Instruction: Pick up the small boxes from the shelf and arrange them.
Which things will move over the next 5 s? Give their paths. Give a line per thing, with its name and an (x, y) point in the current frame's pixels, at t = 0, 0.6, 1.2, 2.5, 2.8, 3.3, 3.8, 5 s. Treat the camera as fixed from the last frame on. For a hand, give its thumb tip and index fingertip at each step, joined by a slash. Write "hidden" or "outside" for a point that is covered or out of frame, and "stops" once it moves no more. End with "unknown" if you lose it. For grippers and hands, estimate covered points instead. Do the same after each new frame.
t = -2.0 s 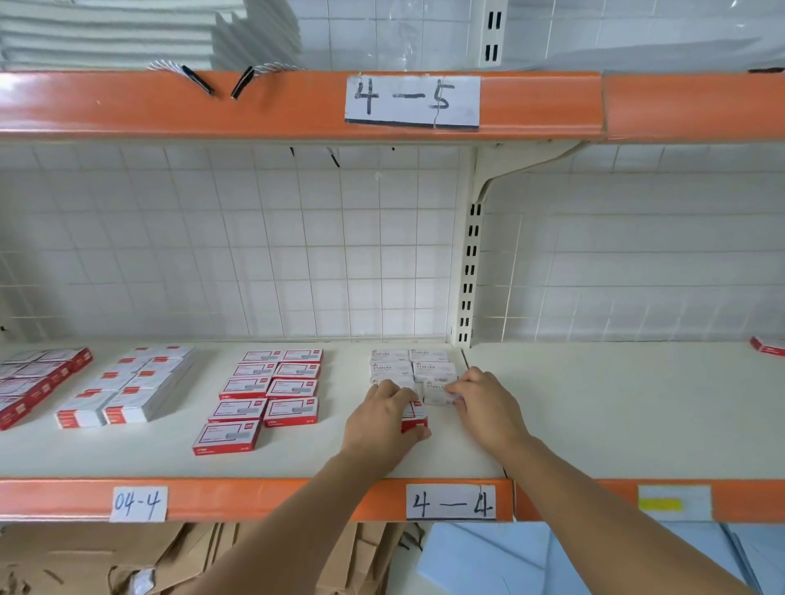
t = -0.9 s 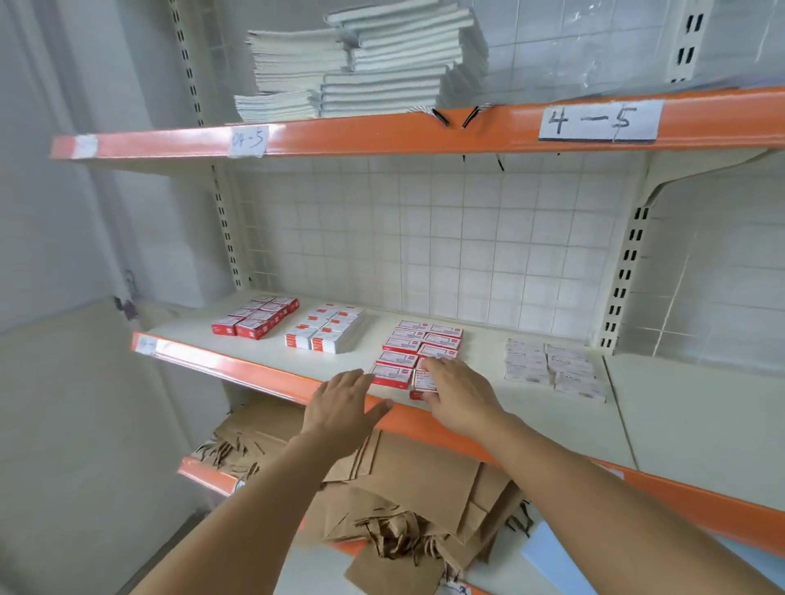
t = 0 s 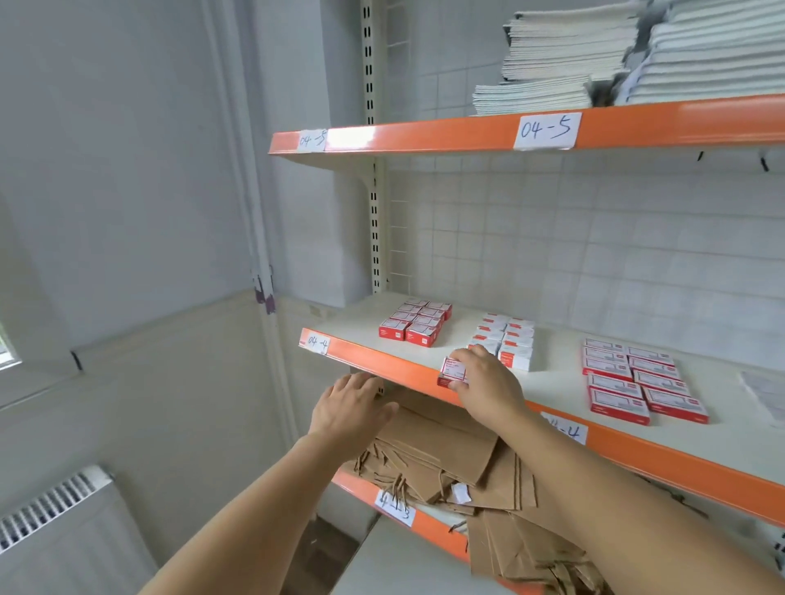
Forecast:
small red and white box: (453, 372) (405, 342) (382, 336) stops
left hand: (395, 396)/(383, 373) (382, 339)/(375, 323) (376, 336)/(381, 319) (464, 346)/(472, 333) (562, 391)/(573, 372) outside outside unknown
right hand: (450, 375)/(451, 348) (402, 343)/(404, 321) (386, 337)/(388, 321) (493, 359)/(515, 343) (623, 420)/(658, 399) outside unknown

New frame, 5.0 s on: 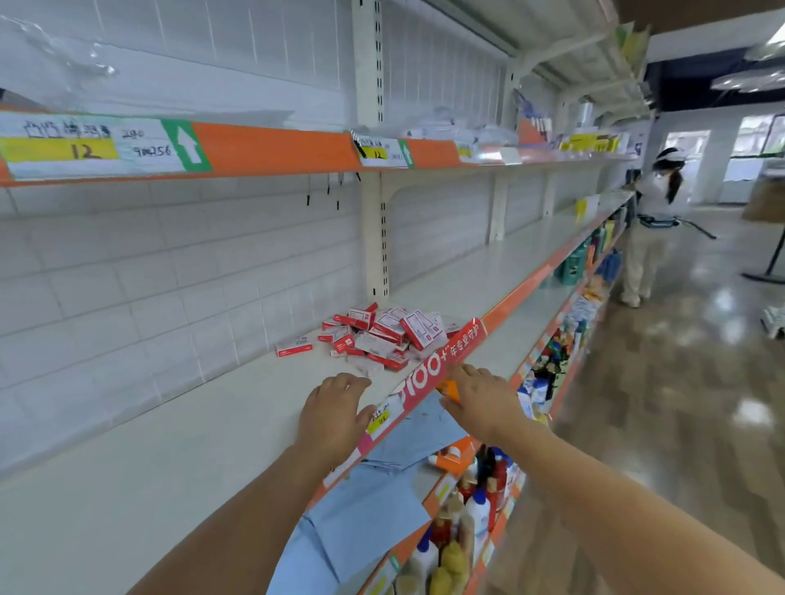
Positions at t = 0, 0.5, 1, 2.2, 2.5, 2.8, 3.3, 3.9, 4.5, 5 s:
small white staple box: hidden hidden hidden (170, 520) outside outside outside outside outside outside
flat red and white staple box: (422, 329) (422, 329) (411, 325) (219, 471) outside outside outside outside stops
left hand: (372, 398)/(370, 371) (383, 355)/(381, 333) (384, 350)/(383, 330) (179, 524)/(147, 503) outside outside outside outside outside outside
right hand: (438, 391)/(442, 360) (421, 343)/(425, 323) (407, 329)/(415, 318) (233, 466)/(202, 445) outside/(8, 593) outside outside outside outside outside

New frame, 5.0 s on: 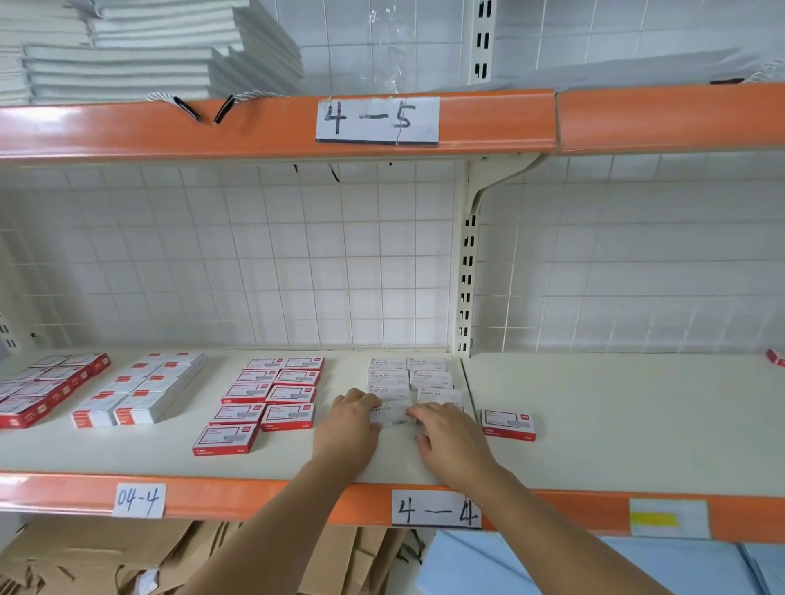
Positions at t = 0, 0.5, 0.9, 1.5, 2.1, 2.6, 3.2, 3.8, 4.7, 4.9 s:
flat red and white staple box: (508, 424) (498, 423) (436, 410) (293, 445) (275, 432) stops
left hand: (376, 414)/(379, 393) (405, 412)/(391, 387) (357, 425)/(342, 398) (247, 429)/(241, 398) (256, 420)/(254, 392) (314, 413)/(313, 383) (591, 458)/(575, 415) outside outside outside
right hand: (417, 424)/(402, 399) (495, 423)/(494, 395) (437, 412)/(435, 384) (289, 447)/(294, 411) (276, 432)/(278, 402) (340, 417)/(356, 392) (677, 491)/(692, 458) outside outside outside

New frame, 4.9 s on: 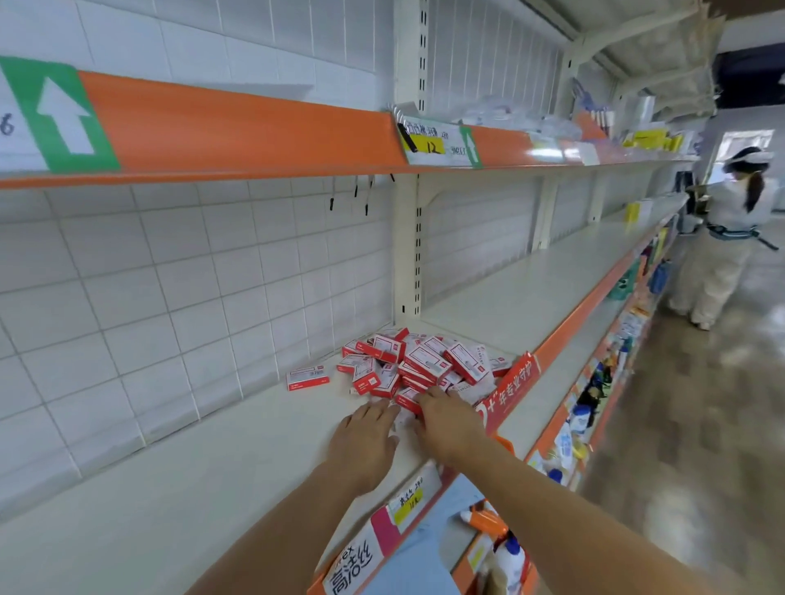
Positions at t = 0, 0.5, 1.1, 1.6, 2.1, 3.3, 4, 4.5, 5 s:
small white staple box: hidden (392, 430) (361, 433) (235, 523) outside outside hidden hidden hidden
flat red and white staple box: (411, 400) (405, 405) (394, 414) (283, 477) outside outside outside stops
left hand: (396, 428)/(398, 394) (388, 435)/(390, 399) (369, 435)/(360, 413) (244, 519)/(228, 493) outside unknown
right hand: (411, 413)/(415, 397) (415, 411)/(415, 395) (408, 421)/(395, 392) (307, 485)/(282, 446) outside outside outside outside outside

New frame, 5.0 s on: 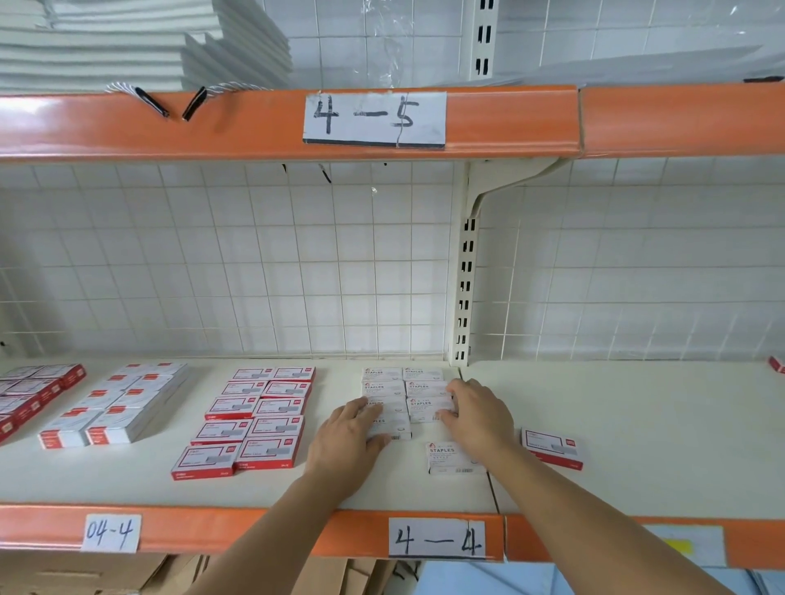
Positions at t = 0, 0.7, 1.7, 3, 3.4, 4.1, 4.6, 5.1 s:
flat red and white staple box: (551, 449) (551, 449) (551, 449) (293, 417) (276, 405) (263, 370) (247, 370) (247, 373)
left hand: (387, 425)/(379, 393) (388, 427)/(378, 395) (397, 419)/(392, 395) (219, 463)/(228, 420) (227, 449)/(233, 407) (236, 374)/(235, 357) (238, 371)/(238, 352) (325, 390)/(332, 362)
right hand: (440, 401)/(447, 382) (451, 412)/(445, 398) (461, 415)/(462, 393) (287, 420)/(297, 388) (271, 408)/(281, 377) (262, 371)/(267, 350) (255, 364)/(262, 343) (361, 387)/(377, 362)

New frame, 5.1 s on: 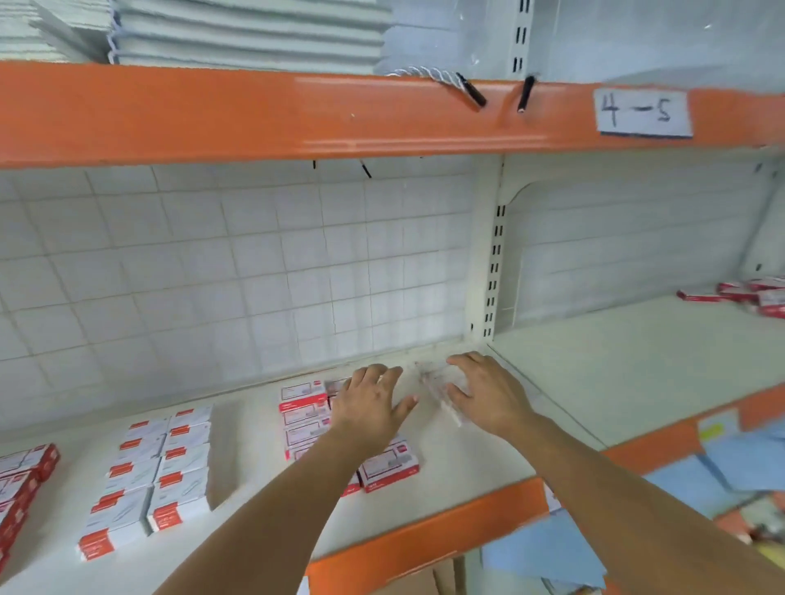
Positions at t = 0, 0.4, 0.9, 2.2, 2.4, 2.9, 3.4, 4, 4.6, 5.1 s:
small red and white box: hidden hidden hidden (758, 302) (758, 302) (756, 303) (731, 317) (651, 364) (524, 441) (428, 452)
flat red and white staple box: hidden hidden hidden outside outside outside outside (703, 353) (586, 411) (483, 426)
left hand: (414, 389)/(400, 361) (588, 396)/(567, 365) outside outside/(774, 284) outside/(764, 282) (772, 302)/(752, 285) (741, 315)/(728, 295) (663, 363)/(642, 337) (534, 448)/(512, 407) (435, 456)/(407, 409)
right hand: (446, 377)/(445, 351) (641, 396)/(642, 367) outside outside outside outside (782, 316)/(767, 298) (696, 356)/(674, 338) (582, 414)/(559, 393) (481, 431)/(459, 404)

